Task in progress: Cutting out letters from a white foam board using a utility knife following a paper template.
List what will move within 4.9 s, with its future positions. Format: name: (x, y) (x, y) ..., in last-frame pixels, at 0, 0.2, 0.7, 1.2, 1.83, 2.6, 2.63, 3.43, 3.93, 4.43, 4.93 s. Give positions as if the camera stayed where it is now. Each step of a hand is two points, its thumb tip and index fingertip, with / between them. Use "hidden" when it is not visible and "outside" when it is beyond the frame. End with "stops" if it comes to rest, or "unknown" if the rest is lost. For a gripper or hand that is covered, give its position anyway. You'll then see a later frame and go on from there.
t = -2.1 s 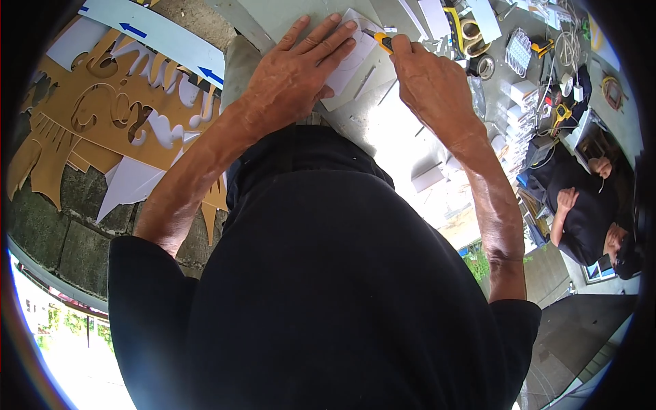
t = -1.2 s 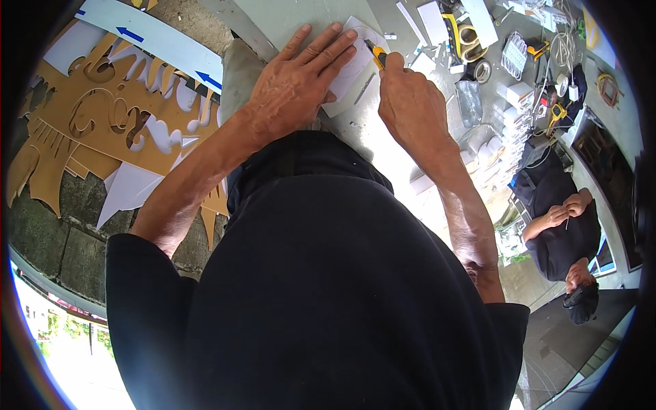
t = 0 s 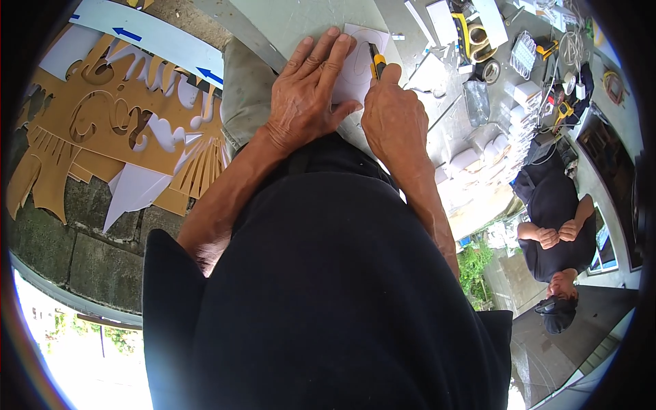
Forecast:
yellow and black utility knife: (378, 65) (375, 67) (377, 71) (378, 72) (400, 100) (405, 82) (402, 79) (373, 69) (368, 56) stops
small white foam board piece with letter template: (358, 65) (355, 66) (358, 64) (360, 65) (355, 66) (353, 46) (348, 41) (324, 41) (326, 38) (331, 40) (333, 41)
left hand: (346, 100)/(345, 36) (346, 99)/(346, 37) (348, 101)/(351, 39) (348, 100)/(351, 39) (333, 77)/(323, 32) (325, 54)/(338, 11) (319, 45)/(329, 2) (287, 30)/(327, 16) (295, 43)/(312, 5) (297, 38)/outside (317, 54)/outside
right hand: (367, 84)/(384, 87) (365, 87)/(381, 90) (366, 88)/(383, 93) (366, 90)/(381, 95) (394, 95)/(392, 104) (397, 70)/(400, 75) (395, 75)/(398, 80) (365, 81)/(379, 80) (364, 69)/(380, 70) stops

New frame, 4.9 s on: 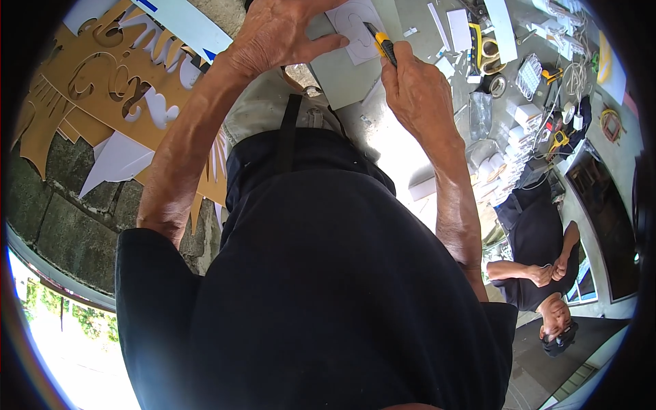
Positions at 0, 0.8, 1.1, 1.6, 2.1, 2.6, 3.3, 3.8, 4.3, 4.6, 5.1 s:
yellow and black utility knife: (386, 47) (387, 48) (380, 45) (380, 45) (382, 47) (384, 53) (385, 60) (391, 59) (391, 65) stops
small white foam board piece with letter template: (356, 27) (356, 28) (354, 28) (358, 26) (357, 26) (358, 26) (358, 26) (364, 33) stops
left hand: (336, 38)/outside (335, 40)/outside (334, 40)/outside (333, 35)/outside (337, 37)/outside (336, 36)/outside (337, 36)/outside (341, 52)/(367, 17) (343, 53)/(365, 24) stops
right hand: (383, 63)/(399, 66) (383, 64)/(397, 66) (376, 63)/(392, 67) (389, 78)/(397, 68) (391, 79)/(397, 71) (393, 81)/(399, 76) (385, 78)/(398, 82) (405, 80)/(413, 81) (390, 81)/(404, 85) stops

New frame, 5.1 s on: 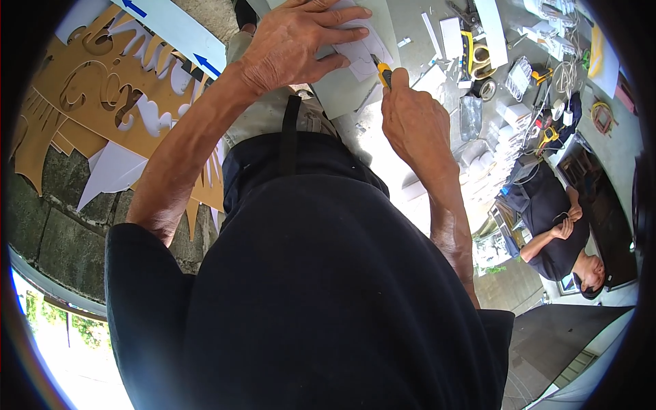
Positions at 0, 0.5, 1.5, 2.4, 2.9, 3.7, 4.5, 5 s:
yellow and black utility knife: (385, 75) (383, 77) (379, 81) (376, 84) (378, 87) (374, 90) (407, 106) (402, 86)
left hand: (341, 63)/(361, 34) (338, 66)/(358, 37) (341, 64)/(361, 37) (341, 62)/(367, 38) (343, 62)/(366, 38) (341, 63)/(356, 39) (341, 63)/(354, 37) (324, 56)/(330, 17)
right hand: (385, 92)/(398, 94) (381, 93)/(394, 96) (371, 97)/(383, 101) (369, 101)/(381, 106) (372, 96)/(381, 107) (368, 91)/(369, 111) (404, 96)/(397, 110) (394, 84)/(397, 87)

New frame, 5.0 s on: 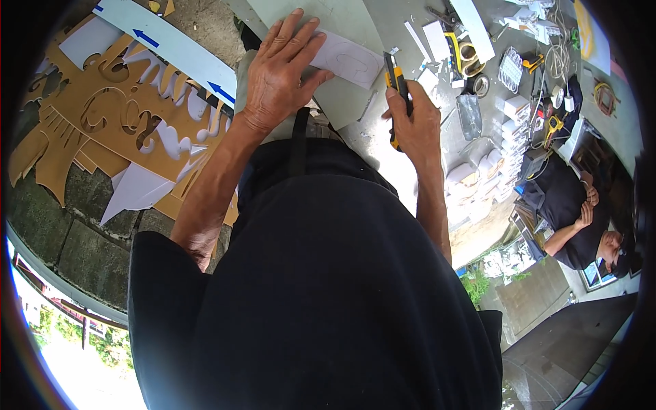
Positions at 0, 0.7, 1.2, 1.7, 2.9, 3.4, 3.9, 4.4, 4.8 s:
yellow and black utility knife: (398, 91) (387, 110) (392, 99) (384, 70) (382, 59) (382, 58) (377, 57) (375, 58) (375, 62)
left hand: (325, 72)/(324, 37) (333, 75)/(327, 39) (340, 87)/(327, 47) (336, 79)/(350, 38) (329, 85)/(347, 33) (328, 88)/(351, 34) (338, 86)/(355, 29) stops
right hand: (389, 91)/(394, 93) (384, 108)/(380, 113) (384, 95)/(384, 103) (379, 77)/(392, 83) (388, 70)/(400, 70) (388, 69)/(398, 68) (387, 72)/(395, 72) (384, 74)/(395, 72) (383, 78)/(393, 76)

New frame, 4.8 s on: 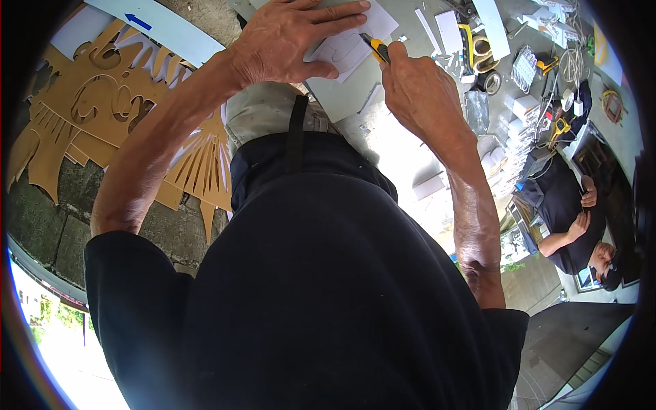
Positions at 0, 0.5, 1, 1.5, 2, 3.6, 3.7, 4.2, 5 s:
yellow and black utility knife: (380, 51) (376, 56) (371, 62) (373, 65) (381, 66) (377, 76) (377, 79) (373, 83) (385, 77)
right hand: (388, 70)/(399, 68) (374, 79)/(389, 79) (364, 84)/(378, 85) (364, 74)/(377, 85) (379, 74)/(393, 79) (370, 92)/(385, 99) (370, 93)/(385, 99) (367, 98)/(381, 104) (373, 90)/(386, 100)

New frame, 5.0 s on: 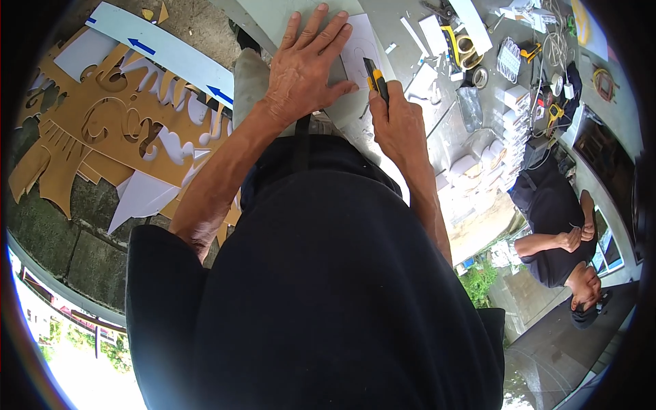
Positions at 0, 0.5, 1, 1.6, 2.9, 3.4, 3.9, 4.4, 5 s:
yellow and black utility knife: (379, 84) (372, 77) (370, 74) (368, 73) (373, 81) (382, 87) (387, 88) (381, 83) (382, 79)
right hand: (370, 96)/(383, 105) (366, 88)/(380, 93) (366, 90)/(379, 94) (366, 89)/(381, 94) (371, 92)/(384, 99) (378, 96)/(390, 101) (384, 94)/(390, 93) (372, 89)/(384, 95) (374, 88)/(384, 98)

